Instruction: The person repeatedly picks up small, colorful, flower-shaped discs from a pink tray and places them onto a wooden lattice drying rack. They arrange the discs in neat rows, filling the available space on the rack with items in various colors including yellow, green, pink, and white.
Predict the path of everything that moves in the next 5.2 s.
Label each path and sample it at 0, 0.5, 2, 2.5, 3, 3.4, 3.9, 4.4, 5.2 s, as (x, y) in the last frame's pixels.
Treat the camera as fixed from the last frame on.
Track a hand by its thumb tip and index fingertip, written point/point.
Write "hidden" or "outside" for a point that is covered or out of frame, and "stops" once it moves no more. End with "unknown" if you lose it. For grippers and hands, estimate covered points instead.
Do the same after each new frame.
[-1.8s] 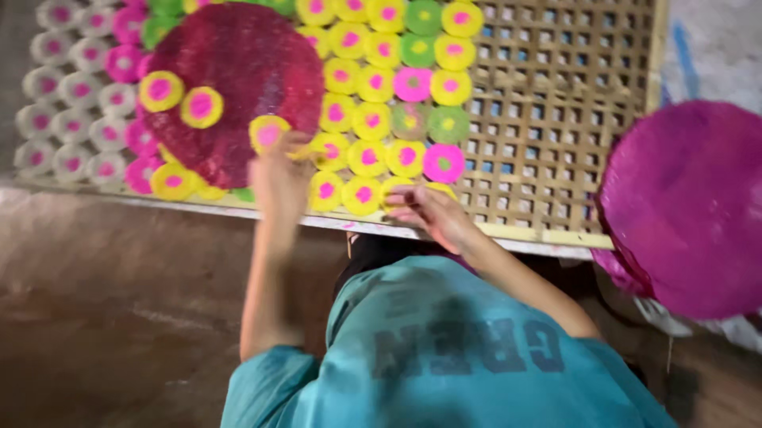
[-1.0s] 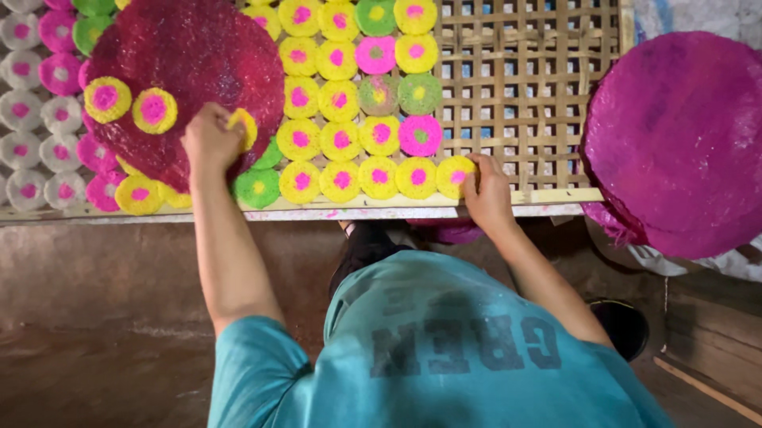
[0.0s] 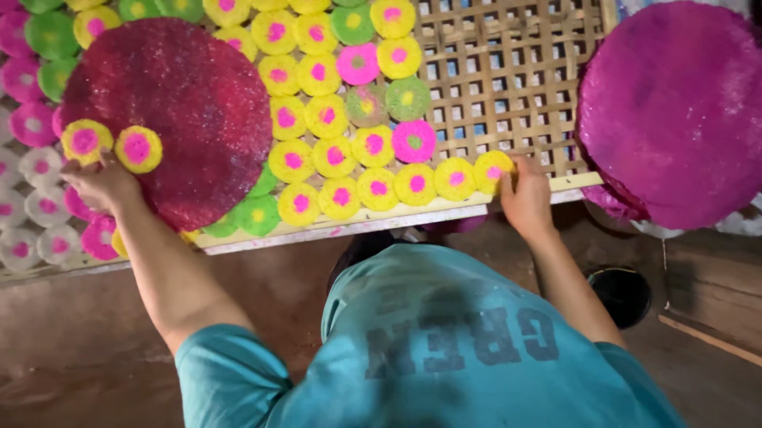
dark red round sheet: (167, 119) (167, 119) (322, 89) (355, 94) (685, 136) outside (752, 161) (745, 169) (656, 200)
stack of magenta round sheets: (676, 115) (676, 115) (676, 115) (676, 115) (676, 115) (676, 115) (676, 158) (711, 170) (650, 200)
yellow disc with pink center: (493, 172) (510, 191) (510, 191) (510, 191) (510, 191) (510, 191) (510, 191) (510, 191) hidden
yellow disc with pink center: (86, 141) (177, 72) (432, 164) (432, 164) (432, 164) (432, 164) (432, 164) (432, 164) hidden
yellow disc with pink center: (138, 149) (138, 149) (463, 155) (476, 153) (472, 164) (472, 164) (472, 164) (472, 164) hidden
left hand: (98, 144)/(67, 160) (175, 102)/(147, 79) (413, 191)/(391, 135) (332, 164)/(325, 121) (658, 233)/(675, 196) (642, 196)/(663, 163) (644, 157)/(619, 114) (634, 169)/(623, 131) (359, 270)/(336, 254)
right hand: (506, 174)/(512, 157) (408, 151)/(400, 137) (469, 153)/(471, 137) (489, 149)/(495, 131) (695, 171)/(710, 147) (753, 222)/outside (752, 211)/outside (734, 217)/(738, 202) (472, 180)/(511, 145)

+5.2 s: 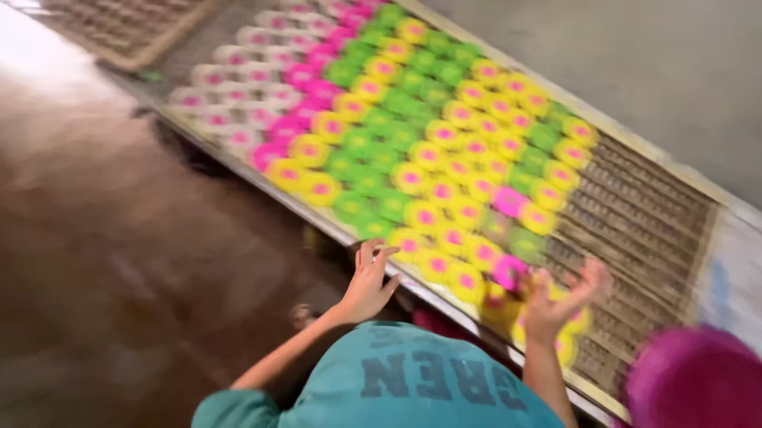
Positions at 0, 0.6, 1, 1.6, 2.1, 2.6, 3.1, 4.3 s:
yellow disc with pink center: hidden hidden hidden hidden hidden hidden (208, 14) outside
yellow disc with pink center: hidden hidden hidden hidden hidden hidden (192, 38) outside
yellow disc with pink center: hidden hidden hidden hidden hidden hidden (167, 52) outside
yellow disc with pink center: hidden hidden hidden hidden hidden hidden (121, 15) outside
left hand: (397, 283)/(395, 253) (169, 216)/(164, 201) (135, 192)/(127, 176) (83, 119)/(77, 105) (48, 15)/outside outside outside outside
right hand: (538, 278)/(587, 271) (330, 77)/(334, 64) (310, 45)/(308, 41) (308, 44)/(309, 46) outside outside (209, 23)/(222, 22) outside

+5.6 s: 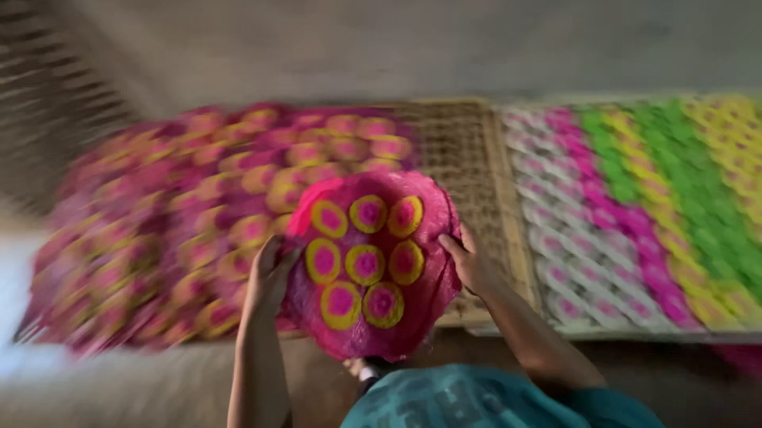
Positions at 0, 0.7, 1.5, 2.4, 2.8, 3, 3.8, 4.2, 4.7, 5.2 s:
bright pink round sheet: (371, 262) outside outside stops
yellow disc with pink center: (405, 216) outside outside outside outside stops
yellow disc with pink center: (405, 262) outside outside outside outside outside outside outside stops
yellow disc with pink center: (368, 214) outside outside outside outside outside outside outside outside outside
yellow disc with pink center: (364, 264) outside outside outside outside outside outside outside outside outside
yellow disc with pink center: (323, 260) outside outside outside outside outside outside outside outside (733, 173)
yellow disc with pink center: (382, 304) outside hidden outside stops
yellow disc with pink center: (329, 218) outside outside stops
yellow disc with pink center: (341, 304) outside outside stops
left hand: (299, 252)/(298, 243) (705, 268)/(704, 258) outside outside outside outside outside outside outside (747, 173)/(719, 162)
right hand: (442, 237)/(443, 216) outside outside outside outside outside outside outside outside outside

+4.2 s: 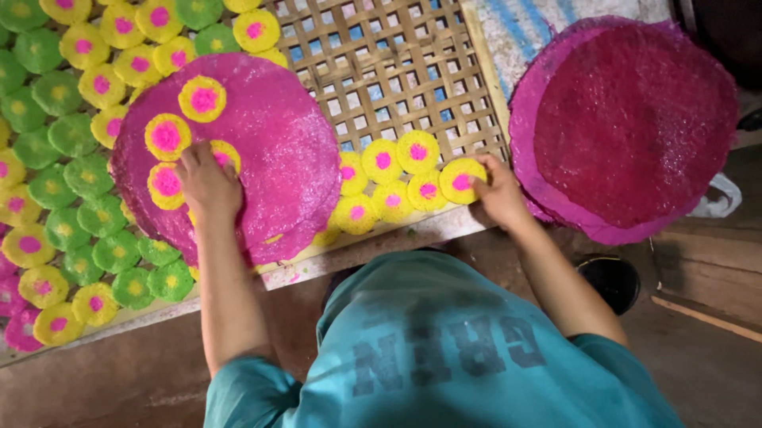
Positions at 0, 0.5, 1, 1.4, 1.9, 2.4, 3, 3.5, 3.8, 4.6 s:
bright pink round sheet: (226, 160) (226, 160) (226, 160) (226, 160) (226, 160) (226, 160) (226, 160) (257, 198) (231, 208) (189, 211)
yellow disc with pink center: (463, 181) (452, 201) stops
yellow disc with pink center: (221, 159) (412, 194) (492, 165) (490, 189) stops
yellow disc with pink center: (168, 137) (168, 137) (171, 137) (240, 146) (448, 146) (449, 162) stops
yellow disc with pink center: (212, 220) (212, 220) (212, 220) (212, 220) (222, 212) (268, 189) (478, 139) (475, 163) stops
yellow disc with pink center: (202, 99) (202, 99) (202, 99) (202, 99) (202, 99) (202, 99) (202, 99) (202, 99) (219, 112) (337, 158)
yellow disc with pink center: (167, 184) (167, 184) (167, 184) (167, 184) (167, 184) (167, 184) (170, 205) (202, 209) (202, 209) (126, 223)
left hand: (228, 164)/(200, 142) (393, 197)/(383, 170) (184, 133)/(160, 122) (256, 155)/(229, 136) (236, 208)/(204, 182) (284, 201)/(270, 191) (187, 213)/(156, 208) (183, 219)/(172, 217) (158, 231)/(160, 232) (134, 214)/(92, 211)
right hand: (470, 177)/(471, 157) (436, 187)/(425, 177) (495, 166)/(506, 139) (430, 173)/(423, 166) (452, 149)/(453, 132) (426, 165)/(419, 160) (484, 139)/(491, 118) (280, 176)/(271, 157) (235, 109)/(241, 102) (353, 155)/(354, 138)

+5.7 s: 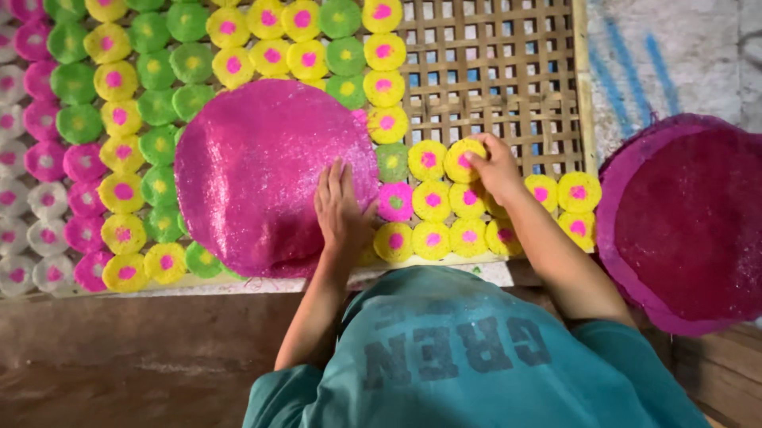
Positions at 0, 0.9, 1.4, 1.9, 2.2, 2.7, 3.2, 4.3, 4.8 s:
bright pink round sheet: (277, 178) (664, 150) (700, 224) stops
yellow disc with pink center: hidden (317, 155) (334, 149) (487, 167) (497, 156) (490, 165) stops
yellow disc with pink center: hidden (261, 146) (261, 146) (261, 146) (268, 144) (491, 175) (535, 150) (542, 171) (542, 171)
yellow disc with pink center: hidden (324, 202) (324, 202) (324, 202) (324, 202) (324, 202) (330, 201) (578, 169) (578, 169)
yellow disc with pink center: hidden (217, 145) (217, 145) (217, 145) (217, 145) (217, 145) (217, 145) (275, 127) (422, 139)
left hand: (375, 203)/(346, 165) (322, 152)/(303, 126) (342, 153)/(329, 150) (308, 137)/(283, 116) (268, 145)/(248, 131) (371, 196)/(352, 161) (327, 199)/(316, 190) (286, 131)/(271, 135) (412, 141)/(406, 125)
right hand: (464, 153)/(467, 141) (735, 214)/(728, 208) (668, 213)/(677, 211) (488, 161)/(485, 147) (493, 157)/(501, 135) (493, 171)/(491, 150) (520, 156)/(530, 135) (478, 154)/(475, 143) (427, 134)/(426, 122)

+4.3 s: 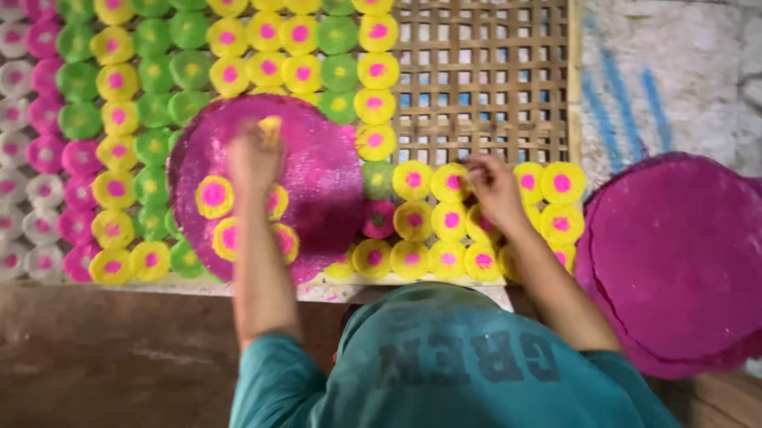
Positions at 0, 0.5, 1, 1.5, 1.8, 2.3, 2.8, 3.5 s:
yellow disc with pink center: (269, 128) (414, 151) (414, 148) (404, 154) stops
yellow disc with pink center: (274, 200) (274, 200) (324, 184) (370, 170) (414, 111) (403, 120) stops
yellow disc with pink center: (214, 196) (214, 196) (214, 196) (214, 196) (221, 197) (333, 159) (420, 76) hidden
yellow disc with pink center: (283, 243) (283, 243) (283, 243) (283, 243) (283, 243) (283, 243) (287, 254) (396, 82)
yellow disc with pink center: (227, 238) (227, 238) (227, 238) (227, 238) (227, 238) (227, 238) (227, 238) (215, 267)
left hand: (282, 132)/(266, 135) (406, 150)/(401, 134) (288, 171)/(282, 165) (330, 186)/(314, 173) (223, 200)/(198, 192) (326, 183)/(315, 177) (295, 254)/(278, 236) (259, 218)/(238, 195)
right hand: (470, 168)/(468, 157) (422, 144)/(422, 133) (439, 143)/(448, 122) (388, 155)/(379, 149) (425, 109)/(424, 92) (365, 154)/(359, 159) (423, 76)/(426, 63) (409, 80)/(405, 63)

